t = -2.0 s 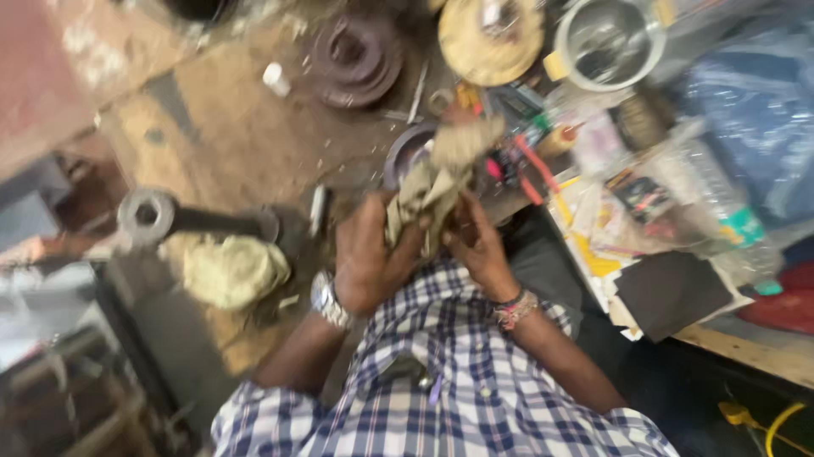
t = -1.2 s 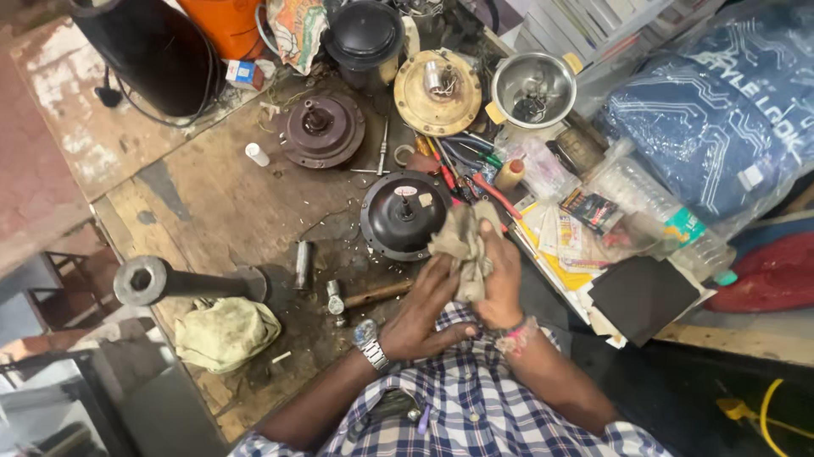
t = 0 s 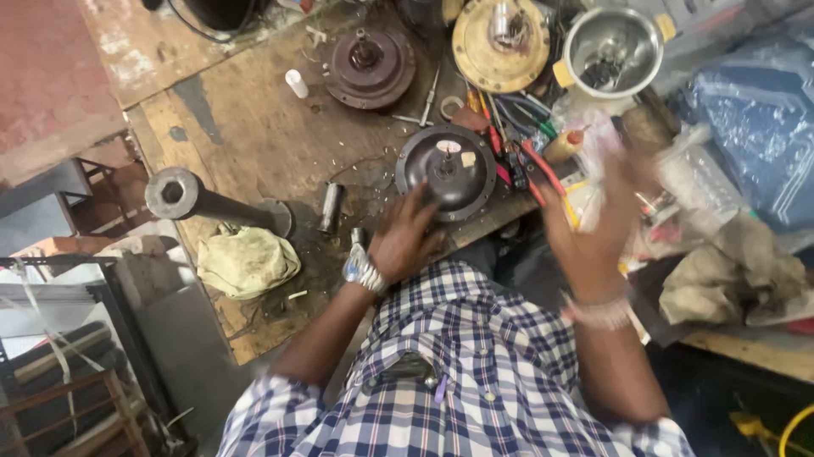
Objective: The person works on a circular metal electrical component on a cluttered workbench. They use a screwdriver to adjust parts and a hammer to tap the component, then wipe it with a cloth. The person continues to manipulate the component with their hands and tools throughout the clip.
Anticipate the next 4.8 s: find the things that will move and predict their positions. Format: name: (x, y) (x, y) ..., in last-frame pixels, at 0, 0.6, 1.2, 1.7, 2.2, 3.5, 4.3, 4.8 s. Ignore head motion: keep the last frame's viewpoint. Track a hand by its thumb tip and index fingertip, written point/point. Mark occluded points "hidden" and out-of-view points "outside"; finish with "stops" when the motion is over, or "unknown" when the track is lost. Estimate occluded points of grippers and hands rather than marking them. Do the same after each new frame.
black-handled screwdriver: (514, 163) (528, 162) (546, 130) (537, 107) (534, 98) (527, 106) (548, 139) (549, 136)
left hand: (442, 237)/(437, 201) (464, 180)/(427, 124) (462, 182)/(433, 133) (464, 182)/(434, 134) (460, 185)/(436, 134) (461, 185)/(436, 134) (465, 207)/(450, 124) (481, 193)/(429, 143)
right hand: (552, 200)/(606, 158) (524, 172)/(537, 147) (534, 134)/(566, 86) (526, 121)/(551, 70) (534, 109)/(551, 76) (521, 110)/(532, 74) (542, 141)/(574, 108) (544, 138)/(575, 108)

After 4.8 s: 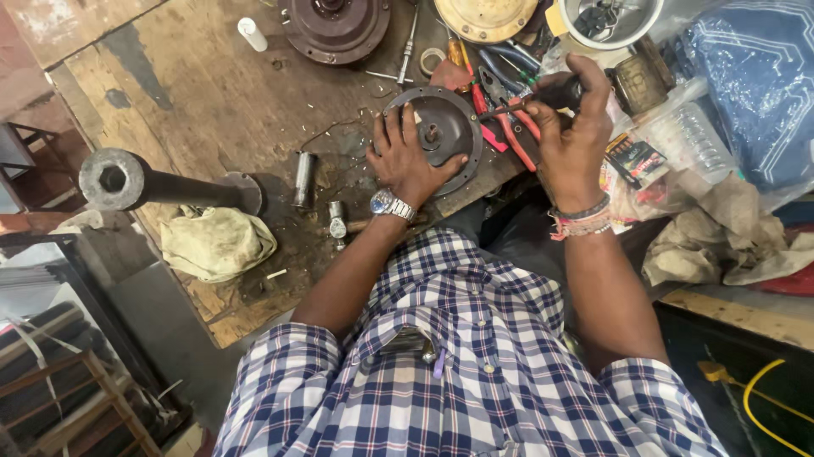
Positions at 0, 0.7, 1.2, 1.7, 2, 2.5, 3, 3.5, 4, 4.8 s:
dark round motor housing with stickers: (431, 140) (433, 141) (434, 141) (431, 161) (439, 141) (431, 149) (429, 145) stops
black-handled screwdriver: (542, 98) (526, 75) (521, 76) (513, 108) (534, 76) (536, 85) (530, 91) (521, 80) (510, 77) (513, 72)
left hand: (464, 159)/(405, 105) (461, 166)/(408, 103) (460, 168)/(410, 91) (458, 182)/(408, 110) (464, 171)/(411, 99) (442, 186)/(389, 122) (461, 171)/(412, 94) stops
right hand: (534, 98)/(571, 62) (513, 89)/(533, 27) (517, 83)/(534, 33) (507, 115)/(492, 74) (519, 92)/(531, 44) (527, 91)/(559, 42) (526, 94)/(553, 42) (508, 92)/(529, 42) (511, 89)/(512, 41) (500, 87)/(505, 37)

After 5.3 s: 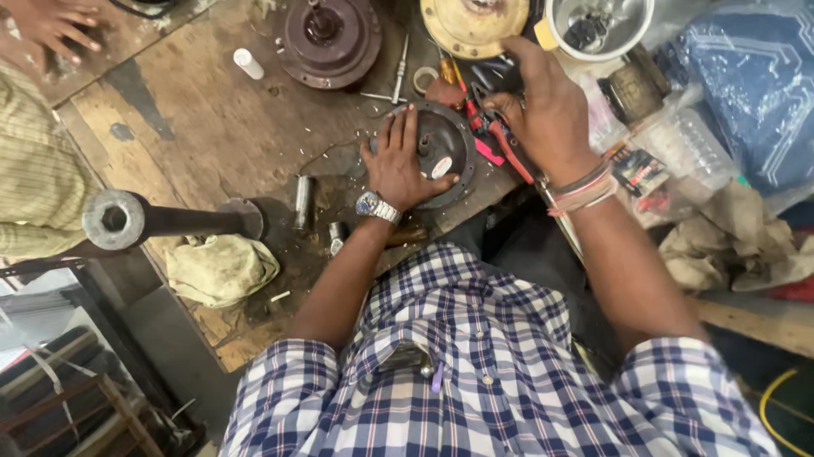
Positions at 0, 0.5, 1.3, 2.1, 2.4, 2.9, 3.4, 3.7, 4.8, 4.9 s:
left hand: (453, 187)/(408, 111) (451, 183)/(406, 110) (454, 186)/(409, 113) (453, 184)/(408, 111) (452, 185)/(405, 111) (463, 180)/(423, 113) stops
right hand: (490, 97)/(507, 43) (482, 92)/(491, 35) (484, 103)/(474, 54) (491, 99)/(468, 56) (479, 88)/(489, 30) (496, 89)/(503, 26) (497, 87)/(507, 25) (504, 86)/(507, 26) (490, 95)/(489, 40) (475, 96)/(484, 47)

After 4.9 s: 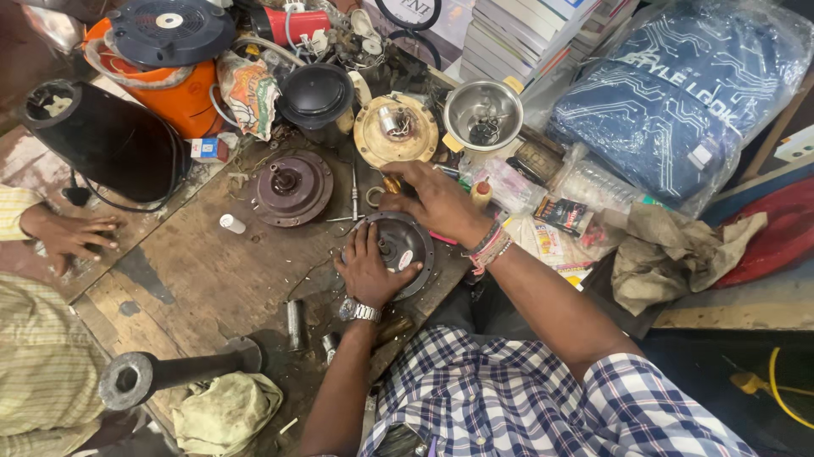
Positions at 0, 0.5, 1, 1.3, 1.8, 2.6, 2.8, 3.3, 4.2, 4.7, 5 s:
black-handled screwdriver: (407, 190) (416, 191) (410, 186) (405, 194) (402, 188) (400, 193) (398, 191) (392, 186) (409, 213) (397, 212) (397, 212)
left hand: (420, 267)/(371, 224) (420, 268)/(371, 223) (418, 269)/(369, 223) (415, 268)/(366, 220) (416, 270)/(365, 222) (412, 268)/(363, 221) (412, 267)/(363, 222) (412, 266)/(362, 220) (404, 278)/(367, 216) stops
right hand: (396, 202)/(389, 169) (405, 171)/(400, 177) (399, 189)/(408, 168) (405, 197)/(401, 180) (395, 186)/(402, 154) (407, 197)/(387, 170) (399, 185)/(398, 163) (384, 197)/(395, 173) (443, 240)/(432, 225) (418, 232)/(417, 225) (417, 237)/(414, 228)

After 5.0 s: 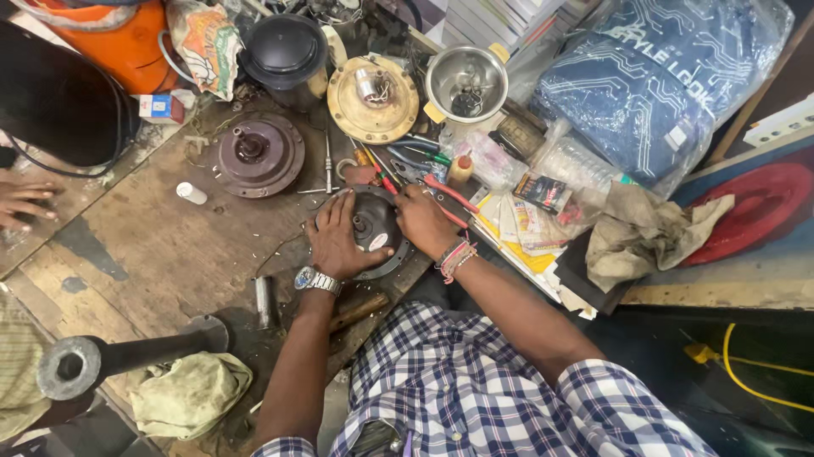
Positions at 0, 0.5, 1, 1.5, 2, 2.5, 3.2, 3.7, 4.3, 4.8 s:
wooden-handled hammer: (348, 315) (348, 315) (348, 315) (348, 315) (336, 324) (421, 267) (417, 207) (409, 207) (435, 281) (426, 281)
right hand: (402, 213)/(398, 203) (401, 210)/(396, 198) (422, 215)/(422, 207) (419, 246)/(415, 237) (351, 334)/(328, 321) (429, 290)/(423, 258) (424, 229)/(422, 198) (420, 231)/(416, 200) (448, 295)/(439, 274) (444, 297)/(428, 278)

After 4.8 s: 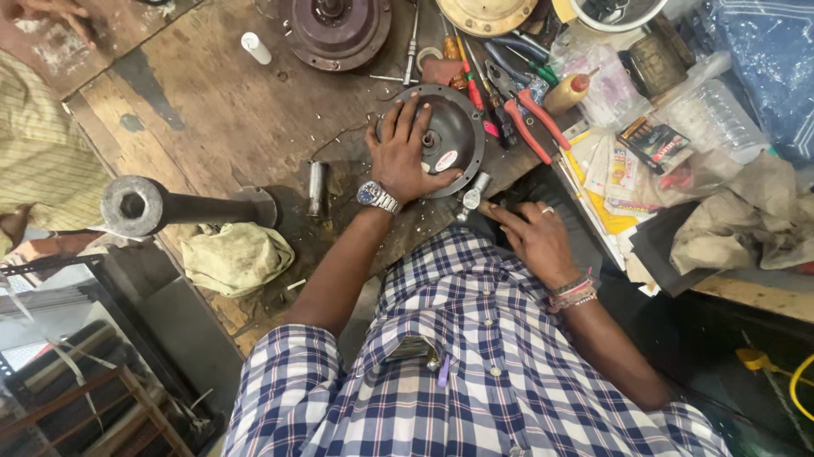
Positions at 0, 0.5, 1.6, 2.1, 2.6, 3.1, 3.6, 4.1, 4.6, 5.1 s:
dark round motor housing with stickers: (431, 141) (428, 148) (422, 137) (429, 138) (413, 140) (449, 149) stops
wooden-handled hammer: (491, 211) (408, 229) (412, 212) stops
small metal screw: hidden hidden hidden hidden hidden (508, 158) (491, 171) (478, 180) (468, 201) (472, 203)
left hand: (457, 176)/(426, 107) (462, 178)/(439, 103) (447, 175)/(434, 102) (449, 172)/(423, 98) (427, 177)/(412, 102) (465, 190)/(452, 111) (475, 189)/(467, 161) (474, 186)/(474, 173) (469, 206)/(468, 195) (471, 212)/(471, 199)
right hand: (504, 231)/(493, 207) (449, 239)/(430, 226) (488, 159)/(486, 143) (489, 150)/(492, 136) (487, 149)/(488, 143) (514, 158)/(512, 151) (503, 174)/(496, 164) (495, 192)/(492, 174) (726, 262)/(738, 248) (712, 273)/(728, 266)

